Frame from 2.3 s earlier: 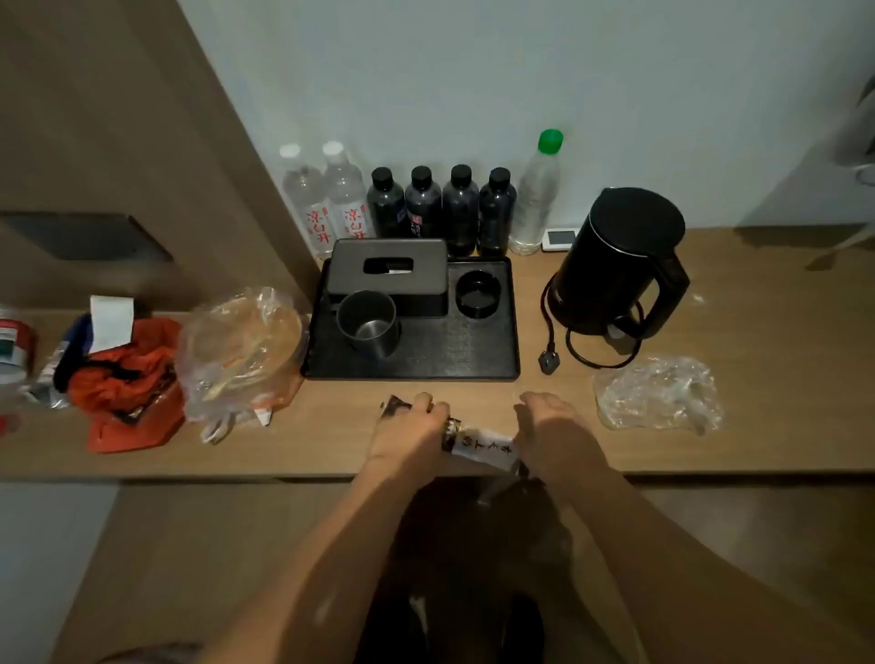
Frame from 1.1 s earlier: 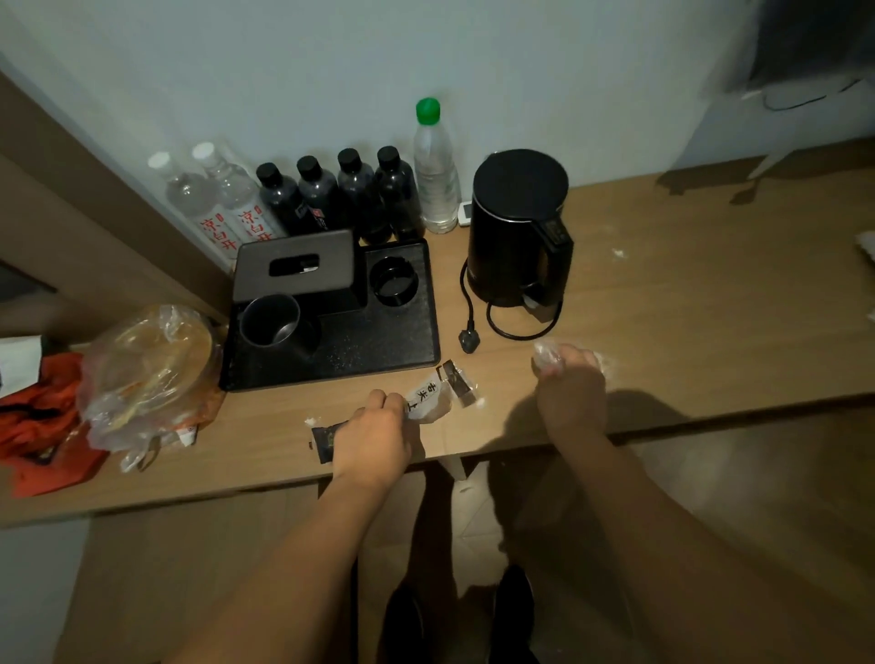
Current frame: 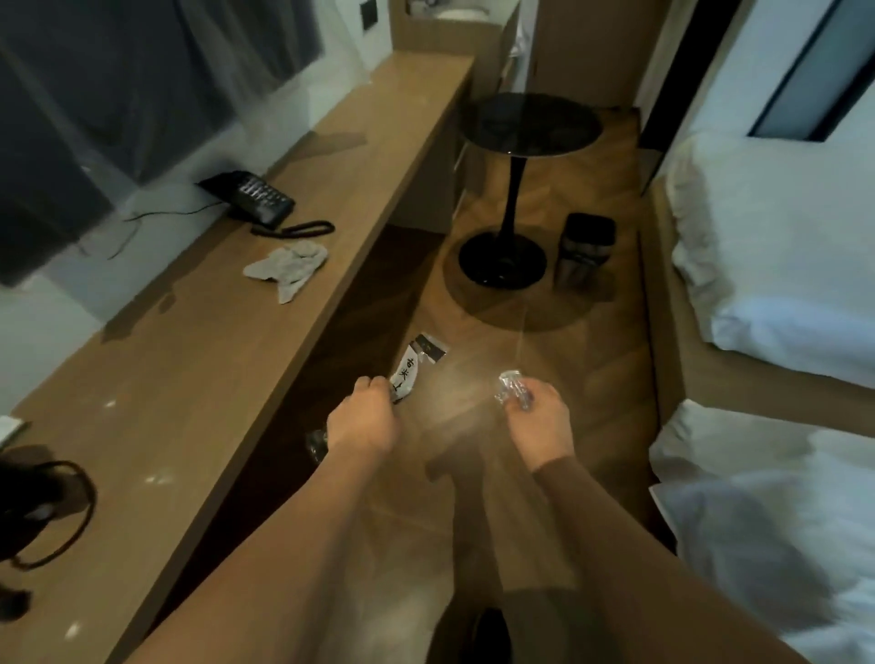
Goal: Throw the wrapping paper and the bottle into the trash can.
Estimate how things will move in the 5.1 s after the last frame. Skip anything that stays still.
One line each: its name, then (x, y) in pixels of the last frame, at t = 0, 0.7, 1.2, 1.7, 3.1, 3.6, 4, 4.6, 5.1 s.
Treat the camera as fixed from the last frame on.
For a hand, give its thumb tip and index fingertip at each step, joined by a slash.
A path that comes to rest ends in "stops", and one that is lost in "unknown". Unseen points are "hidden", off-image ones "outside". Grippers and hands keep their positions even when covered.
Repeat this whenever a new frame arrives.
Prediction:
black and white printed wrapper: (399, 383) (474, 254) (527, 187) (566, 142) (609, 168) (575, 221) (576, 227) hidden hidden
crumpled clear plastic wrap: (514, 389) (563, 252) (592, 186) (620, 150) (624, 199) (584, 243) (587, 256) stops
left hand: (389, 400)/(388, 392) (469, 265)/(465, 264) (521, 196)/(518, 199) (561, 152)/(560, 154) (616, 171)/(615, 172) (581, 228)/(580, 229) (577, 235)/(576, 237) (578, 255)/(571, 258) (582, 232)/(579, 231)
right hand: (512, 401)/(507, 388) (565, 259)/(561, 259) (589, 180)/(586, 181) (624, 143)/(619, 141) (633, 180)/(630, 181) (590, 232)/(588, 235) (595, 234)/(595, 234) (598, 236)/(596, 232) (602, 224)/(602, 221)

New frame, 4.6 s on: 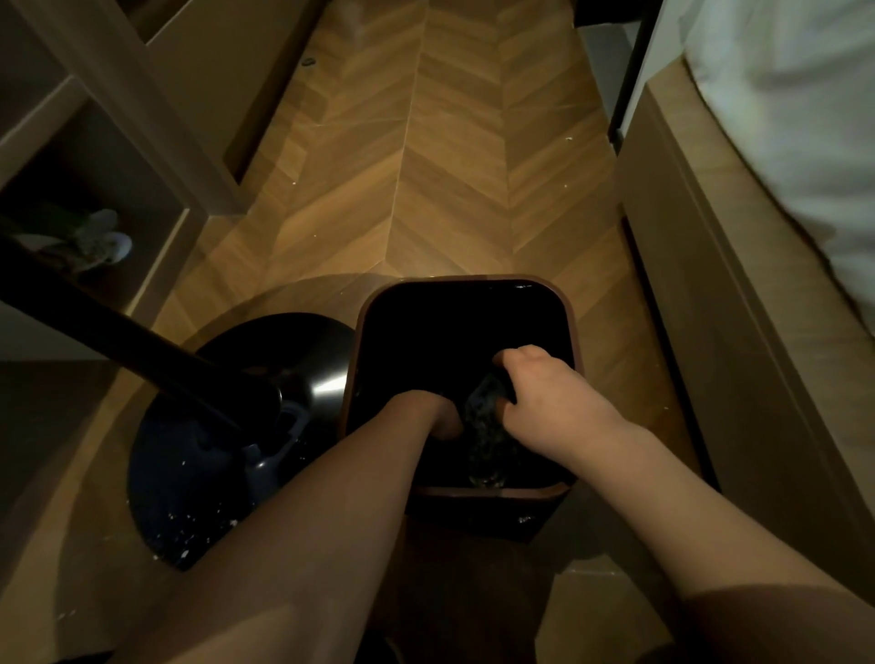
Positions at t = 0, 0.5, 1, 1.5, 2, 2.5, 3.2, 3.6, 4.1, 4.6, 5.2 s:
left hand: (458, 427)/(441, 426) (434, 377)/(431, 357) unknown
right hand: (505, 396)/(496, 359) (506, 362)/(505, 326) unknown

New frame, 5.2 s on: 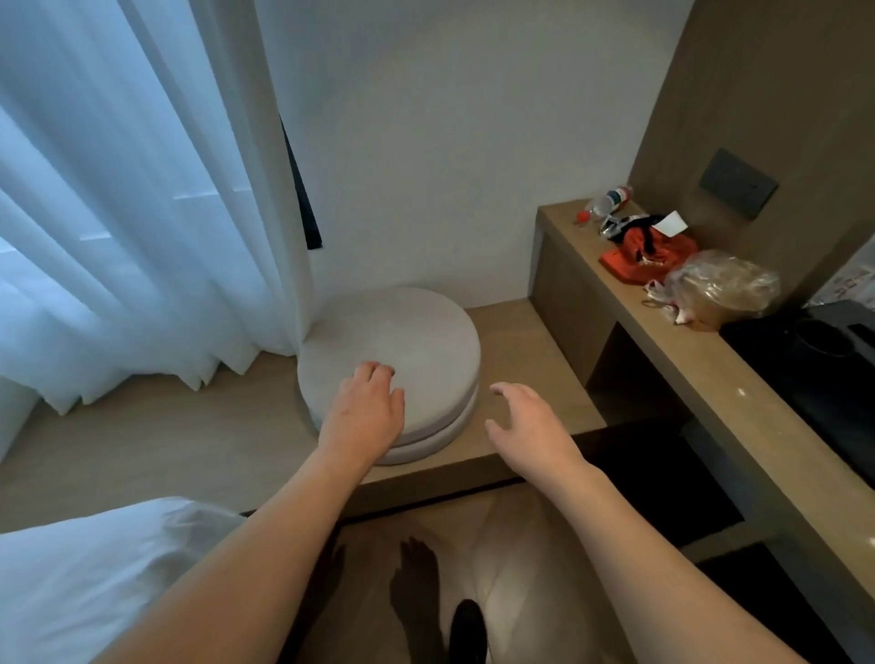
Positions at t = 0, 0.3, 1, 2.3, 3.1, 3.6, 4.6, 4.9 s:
plastic bottle with red cap: (606, 204) (606, 204) (606, 204) (606, 204) (653, 125) (722, 196) outside hidden
blue foil snack wrapper: (625, 226) (625, 226) (625, 226) (632, 215) (690, 152) (763, 223) outside outside
left hand: (396, 386)/(388, 369) (431, 305)/(424, 298) (578, 251)/(581, 247) (604, 208)/(585, 217) (634, 118)/(622, 122) (747, 150)/(732, 151) outside unknown
right hand: (485, 418)/(491, 377) (504, 328)/(509, 301) (620, 274)/(638, 263) (629, 221)/(631, 212) (708, 141)/(714, 139) (807, 201)/(809, 203) outside unknown

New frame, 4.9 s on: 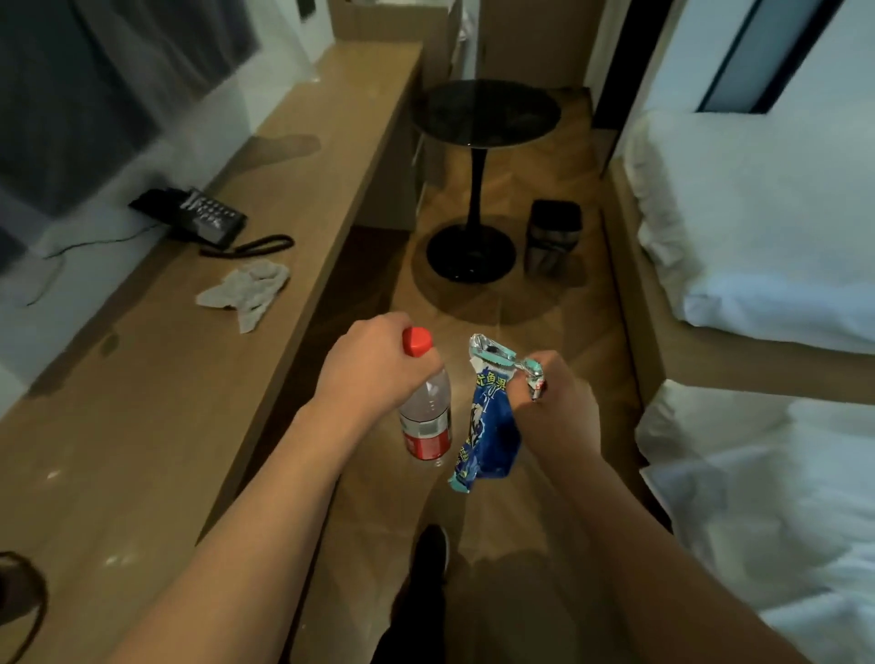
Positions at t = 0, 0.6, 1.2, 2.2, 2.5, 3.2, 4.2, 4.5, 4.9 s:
plastic bottle with red cap: (425, 408) (500, 229) (569, 132) (607, 86) (592, 132) (546, 226) (539, 248) stops
blue foil snack wrapper: (491, 415) (550, 193) (614, 96) (643, 47) (620, 93) (568, 195) (566, 207) (571, 197) (571, 197)
left hand: (440, 353)/(416, 355) (513, 200)/(501, 198) (578, 112)/(569, 111) (612, 74)/(605, 74) (597, 122)/(591, 120) (550, 213)/(547, 212) (545, 229)/(539, 232) (547, 223)/(540, 227) (561, 171)/(556, 177)
right hand: (521, 373)/(521, 365) (573, 218)/(574, 220) (621, 135)/(623, 135) (646, 93)/(644, 91) (621, 132)/(622, 128) (565, 216)/(563, 214) (557, 234)/(556, 235) (557, 228)/(556, 227) (585, 171)/(584, 167)

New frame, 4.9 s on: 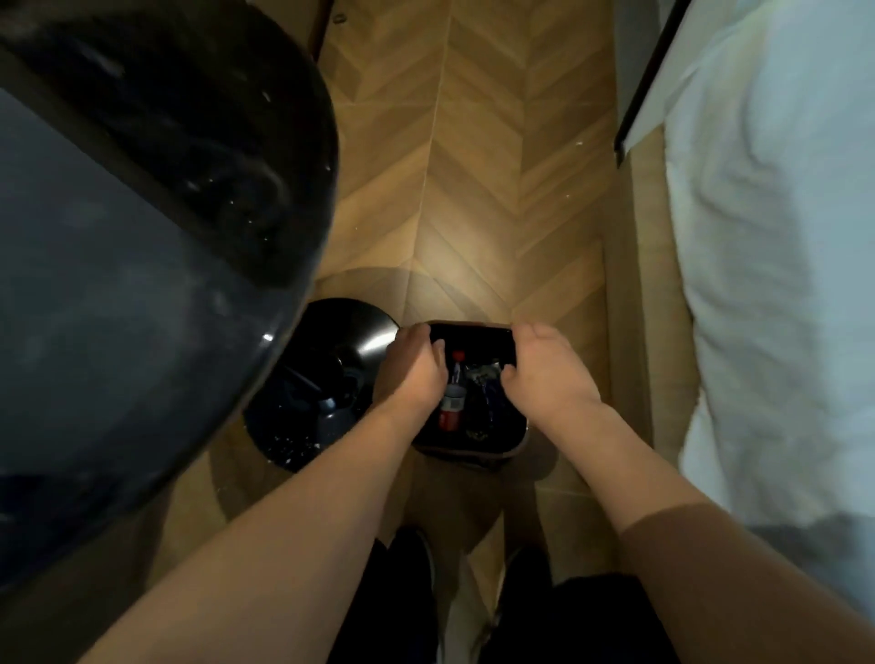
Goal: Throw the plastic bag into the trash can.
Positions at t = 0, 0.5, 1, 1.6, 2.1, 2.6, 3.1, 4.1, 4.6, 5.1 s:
left hand: (438, 337)/(429, 342) (110, 76)/(103, 44) unknown
right hand: (508, 366)/(513, 328) (429, 107)/outside unknown

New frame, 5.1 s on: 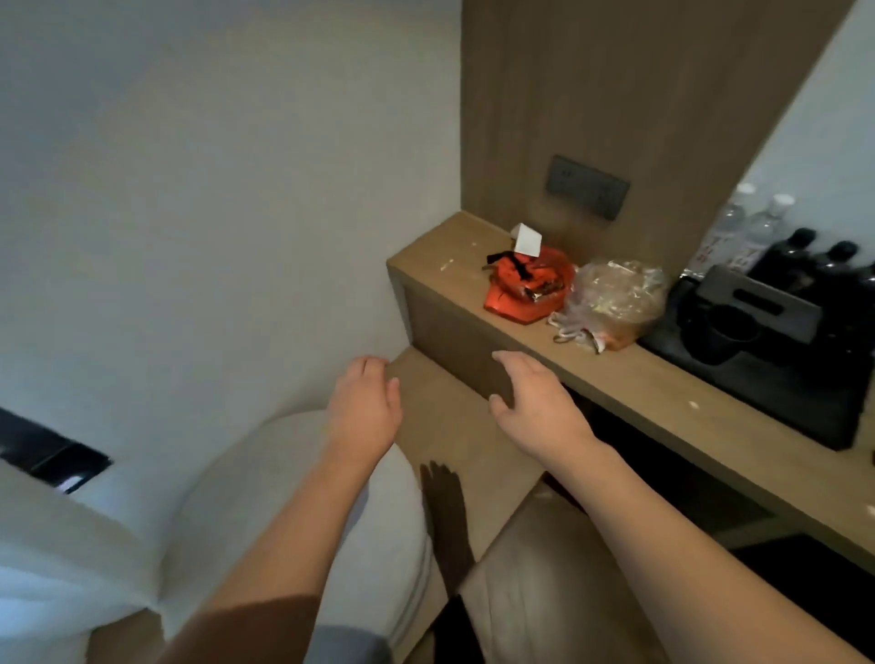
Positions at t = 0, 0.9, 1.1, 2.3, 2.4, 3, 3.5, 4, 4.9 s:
orange takeaway bag: (529, 283) (529, 283) (529, 283) (510, 253) (515, 246) (536, 243) (669, 272) outside hidden
clear plastic bag with food bowl: (615, 304) (615, 304) (615, 304) (591, 286) (597, 281) (644, 265) (824, 325) outside hidden
left hand: (389, 382)/(380, 368) (496, 275)/(489, 279) (498, 268)/(497, 276) (481, 258)/(483, 270) (486, 252)/(487, 265) (508, 241)/(509, 251) (629, 261)/(627, 273) outside unknown
right hand: (492, 392)/(496, 346) (608, 295)/(617, 273) (631, 284)/(645, 281) (622, 281)/(633, 285) (623, 277)/(635, 281) (679, 270)/(694, 271) (871, 359)/outside outside unknown

